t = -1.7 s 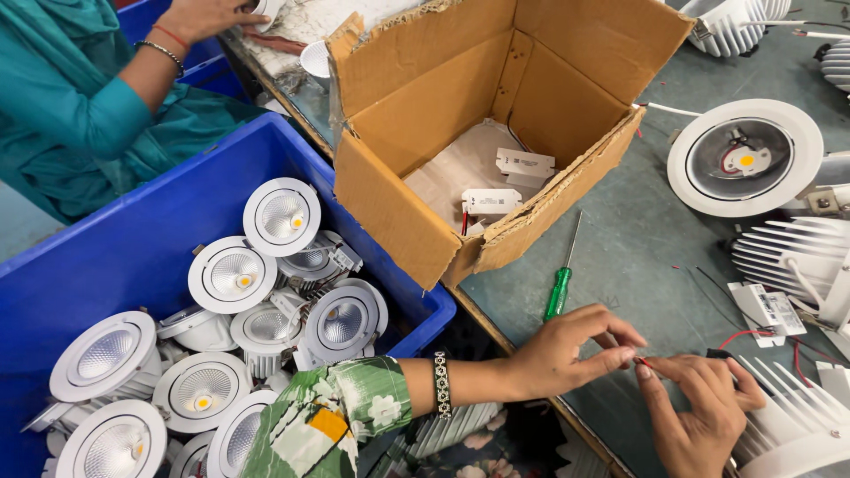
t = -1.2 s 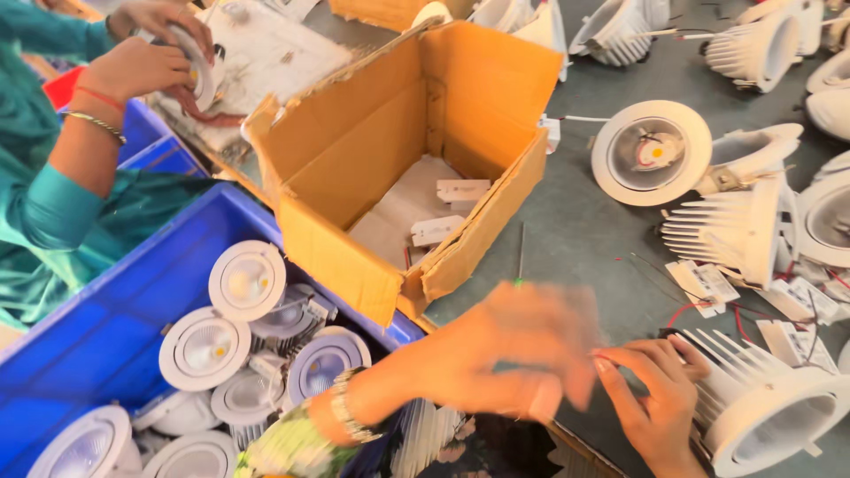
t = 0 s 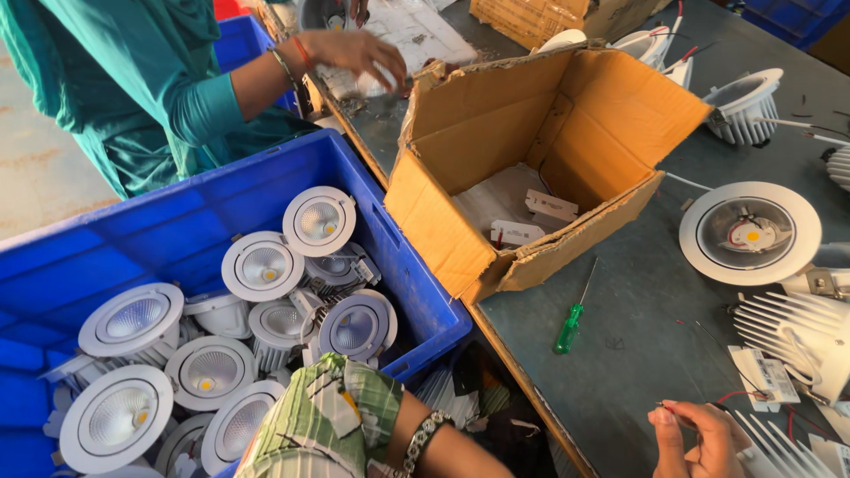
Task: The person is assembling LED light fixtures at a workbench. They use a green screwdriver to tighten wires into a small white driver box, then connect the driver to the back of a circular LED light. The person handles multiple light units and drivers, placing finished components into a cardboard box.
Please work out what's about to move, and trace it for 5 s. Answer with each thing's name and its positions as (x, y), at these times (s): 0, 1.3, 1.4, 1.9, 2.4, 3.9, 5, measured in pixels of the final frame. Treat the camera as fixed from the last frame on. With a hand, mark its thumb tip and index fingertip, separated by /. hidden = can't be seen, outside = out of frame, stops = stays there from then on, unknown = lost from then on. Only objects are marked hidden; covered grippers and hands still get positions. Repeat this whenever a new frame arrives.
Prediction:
white finned LED downlight with lead wire: (794, 458) (783, 442) (779, 441) (770, 448) outside (775, 452) (787, 469)
left hand: (520, 436)/(535, 416) (660, 406)/(665, 356) (659, 433)/(671, 381) (661, 415)/(670, 403) (673, 412)/(687, 391) (660, 417)/(656, 398) (647, 425)/(649, 396)
right hand: (664, 408)/(673, 405) (681, 420)/(685, 420) (686, 431)/(690, 418) (687, 434)/(689, 434) (681, 422)/(678, 418) (678, 427)/(680, 439) (675, 425)/(682, 431)

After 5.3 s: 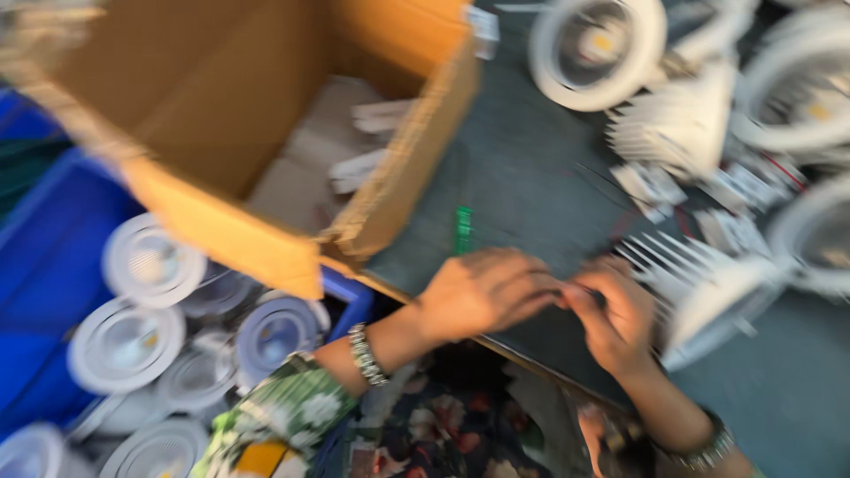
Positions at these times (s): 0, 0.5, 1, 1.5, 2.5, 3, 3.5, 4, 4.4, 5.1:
white finned LED downlight with lead wire: (697, 295) (695, 292) (621, 259) (630, 261) (649, 269) (735, 289) (712, 280) (641, 270) hidden hidden
left hand: (548, 298)/(551, 280) (543, 290)/(536, 272) (542, 273)/(530, 288) (536, 305)/(540, 281) (541, 288)/(534, 306) (556, 290)/(551, 274) (551, 275)/(545, 267) (545, 278)/(536, 269) (548, 277)/(539, 266) (539, 277)/(544, 301)
right hand: (571, 287)/(572, 291) (557, 286)/(564, 284) (560, 287)/(562, 282) (575, 285)/(580, 280) (564, 299)/(568, 296) (593, 272)/(603, 276) (570, 270)/(579, 269) (569, 261)/(569, 271) (581, 255)/(580, 251) (572, 271)/(574, 275)

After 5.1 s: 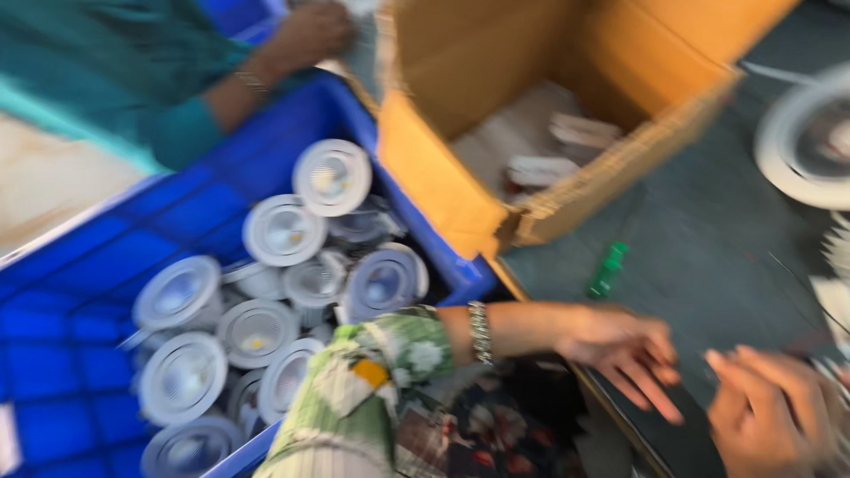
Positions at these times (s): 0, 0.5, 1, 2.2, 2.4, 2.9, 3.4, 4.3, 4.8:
left hand: (676, 346)/(671, 373) (710, 372)/(728, 349) (700, 364)/(703, 354) (703, 383)/(695, 367) (684, 361)/(671, 377) (705, 381)/(721, 365) (690, 359)/(686, 353) (685, 362)/(716, 352) outside
right hand: (723, 355)/(724, 361) (731, 370)/(742, 368) (715, 374)/(724, 371) (726, 379)/(733, 384) (730, 380)/(726, 385) (721, 378)/(736, 379) (729, 373)/(738, 373) (723, 364)/(741, 362) (742, 380)/(756, 380)

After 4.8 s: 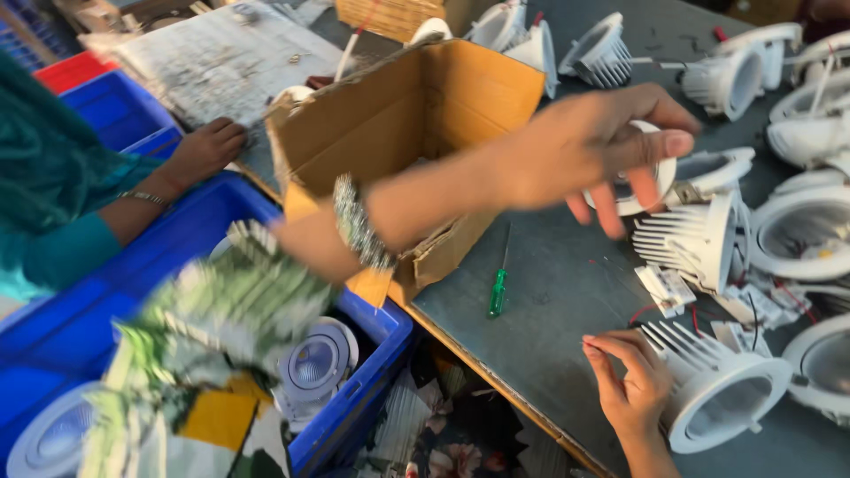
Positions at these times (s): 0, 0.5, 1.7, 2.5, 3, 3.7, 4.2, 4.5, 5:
green-handled screwdriver: (501, 275) (501, 275) (501, 275) (501, 275) (503, 277) (498, 286) (502, 317) (506, 323) (506, 325)
small white LED driver box: hidden hidden (531, 352) (548, 355) stops
white finned LED downlight with lead wire: (713, 388) (702, 374) (713, 383) (718, 385) (721, 382) (716, 382) (715, 382) (717, 385) (720, 387)
left hand: (644, 150)/(654, 148) (391, 268)/(362, 254) (533, 356)/(522, 331) (543, 385)/(546, 332) (509, 311)/(516, 286) (520, 301)/(517, 276) (528, 319)/(522, 299) (534, 323)/(527, 299) (542, 331)/(521, 297)
right hand: (588, 342)/(594, 338) (586, 346)/(593, 343) (590, 346)/(598, 341) (579, 353)/(586, 348) (570, 356)/(579, 351) (580, 342)/(586, 340) (562, 348)/(569, 346) (561, 352)/(567, 351) (559, 355)/(567, 353)

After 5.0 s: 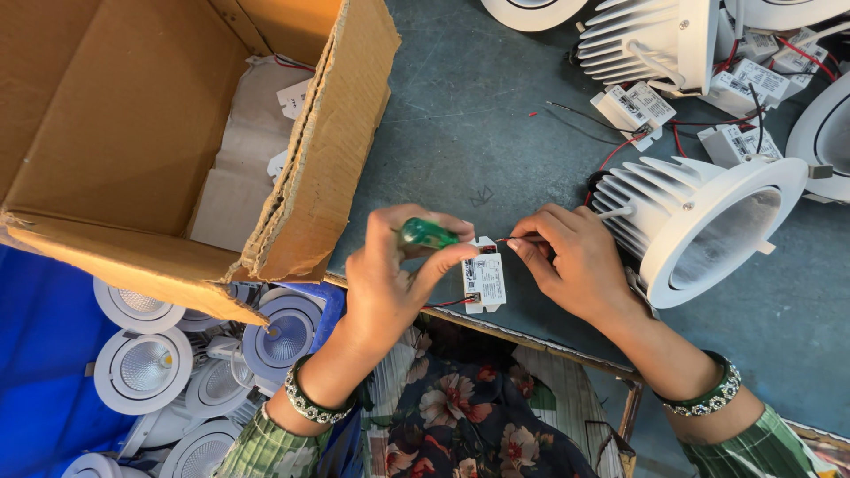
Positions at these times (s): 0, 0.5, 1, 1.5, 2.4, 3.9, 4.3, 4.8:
green-handled screwdriver: (437, 236) (455, 183) (410, 172) (443, 202) (448, 205) (465, 220) stops
white finned LED downlight with lead wire: (709, 226) (704, 230) (706, 228) (704, 228) (708, 227) (691, 234) stops
left hand: (469, 248)/(424, 217) (490, 190)/(446, 153) (425, 190)/(410, 141) (453, 211)/(437, 178) (462, 215)/(444, 181) (463, 238)/(459, 199) (461, 243)/(461, 193) (466, 234)/(462, 196)

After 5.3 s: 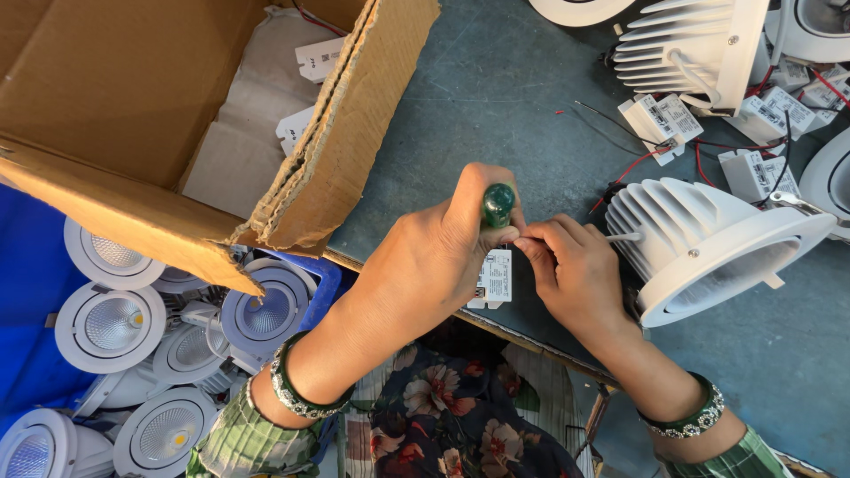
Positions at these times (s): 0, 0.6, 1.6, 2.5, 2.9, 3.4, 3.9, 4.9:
green-handled screwdriver: (497, 211) (500, 212) (492, 207) (497, 220) (496, 221) (499, 224) (508, 234) (491, 256)
white finned LED downlight with lead wire: (717, 248) (720, 248) (719, 253) (719, 256) (714, 254) (710, 257) (710, 258) (700, 231)
left hand: (499, 229)/(499, 189) (503, 233)/(502, 184) (505, 225)/(497, 180) (502, 243)/(498, 200) (502, 243)/(502, 197) (504, 245)/(500, 201) (506, 249)/(505, 205) (467, 269)/(500, 214)

